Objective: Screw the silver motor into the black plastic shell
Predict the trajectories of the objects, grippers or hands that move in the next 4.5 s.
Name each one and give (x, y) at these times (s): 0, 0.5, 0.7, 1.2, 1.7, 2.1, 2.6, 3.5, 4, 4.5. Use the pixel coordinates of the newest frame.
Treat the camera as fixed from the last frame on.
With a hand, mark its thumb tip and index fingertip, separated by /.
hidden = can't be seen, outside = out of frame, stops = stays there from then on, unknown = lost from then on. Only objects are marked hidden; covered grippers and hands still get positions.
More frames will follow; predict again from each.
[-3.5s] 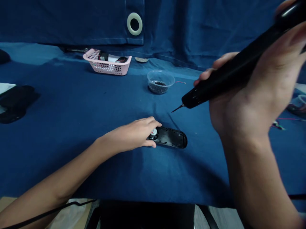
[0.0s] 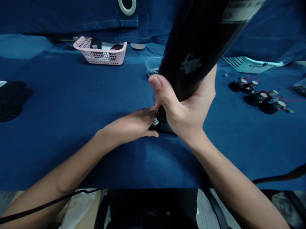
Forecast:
left hand: (157, 135)/(163, 110) (158, 135)/(159, 115) (158, 135)/(161, 115) (157, 135)/(158, 118) (158, 135)/(160, 116) (158, 135)/(160, 116) (158, 135)/(160, 115) (157, 136)/(162, 112) (158, 135)/(160, 117) (157, 135)/(161, 114)
right hand: (150, 79)/(170, 62) (152, 77)/(171, 60) (151, 76)/(171, 61) (154, 75)/(177, 61) (152, 76)/(175, 61) (152, 75)/(172, 57) (153, 75)/(175, 62) (153, 79)/(171, 58) (156, 77)/(173, 66) (154, 77)/(171, 64)

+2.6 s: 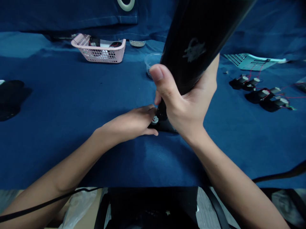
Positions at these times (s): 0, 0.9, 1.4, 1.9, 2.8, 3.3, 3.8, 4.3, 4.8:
left hand: (157, 134)/(159, 114) (157, 134)/(161, 110) (157, 133)/(160, 115) (157, 134)/(161, 112) (157, 133)/(160, 112) (157, 133)/(159, 113) (157, 134)/(158, 115) (159, 131)/(158, 116) (162, 127)/(161, 116)
right hand: (151, 69)/(175, 56) (151, 74)/(170, 52) (154, 72)/(172, 60) (152, 72)/(171, 58) (149, 76)/(172, 55) (153, 76)/(173, 63) unknown

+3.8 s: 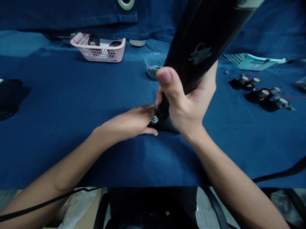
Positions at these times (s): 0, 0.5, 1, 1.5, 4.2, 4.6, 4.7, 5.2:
black electric screwdriver: (196, 54) (196, 53) (194, 52) (195, 53) hidden (259, 44) (213, 82) (189, 94)
black plastic shell with silver motor: (164, 125) (163, 125) (164, 123) (164, 124) (168, 123) (168, 123) (168, 125) (166, 116)
left hand: (157, 133)/(158, 115) (159, 131)/(158, 116) (162, 127)/(161, 115) (158, 131)/(160, 116) (157, 132)/(162, 115) (155, 135)/(165, 116) (154, 135)/(166, 115) (156, 119)/(164, 97)

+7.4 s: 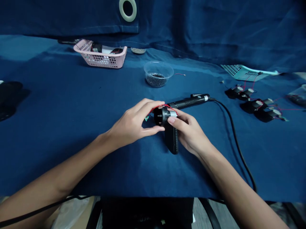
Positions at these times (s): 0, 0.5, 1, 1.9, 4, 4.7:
black electric screwdriver: (187, 102) (187, 102) (187, 102) (187, 102) hidden (196, 84)
left hand: (162, 127)/(165, 105) (162, 127)/(164, 106) (161, 126)/(164, 105) (162, 126)/(164, 106) (157, 138)/(162, 119) (157, 137)/(159, 119)

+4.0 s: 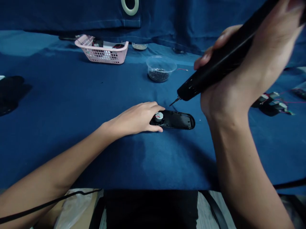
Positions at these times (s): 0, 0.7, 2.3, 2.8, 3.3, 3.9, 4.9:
black electric screwdriver: hidden (207, 64) (190, 60) (192, 61) (185, 84) (183, 92) (188, 91)
black plastic shell with silver motor: (172, 119) (170, 120) (168, 120) (168, 134) (168, 133) (168, 123) (165, 102)
left hand: (162, 130)/(166, 111) (161, 130)/(163, 112) (161, 130)/(163, 110) (164, 126)/(168, 122) (158, 127)/(168, 119) (152, 125)/(161, 111) (158, 108)/(164, 80)

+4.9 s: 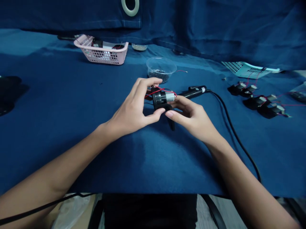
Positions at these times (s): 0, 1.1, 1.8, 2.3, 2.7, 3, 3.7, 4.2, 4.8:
black plastic shell with silver motor: (166, 105) (171, 107) (170, 108) (171, 108) (169, 109) (168, 107) (171, 108) (172, 105) (172, 115)
left hand: (159, 111)/(165, 84) (160, 110)/(166, 85) (159, 110)/(168, 85) (158, 110)/(163, 85) (157, 110)/(164, 86) (157, 111)/(165, 84) (163, 114)/(170, 82) (165, 118)/(169, 78) (159, 107)/(156, 76)
right hand: (164, 113)/(164, 99) (172, 111)/(169, 104) (172, 109)/(167, 106) (174, 107)/(174, 101) (175, 108)/(176, 100) (174, 109)/(174, 102) (175, 109)/(171, 99) (170, 121)/(171, 97) (181, 107)/(181, 91)

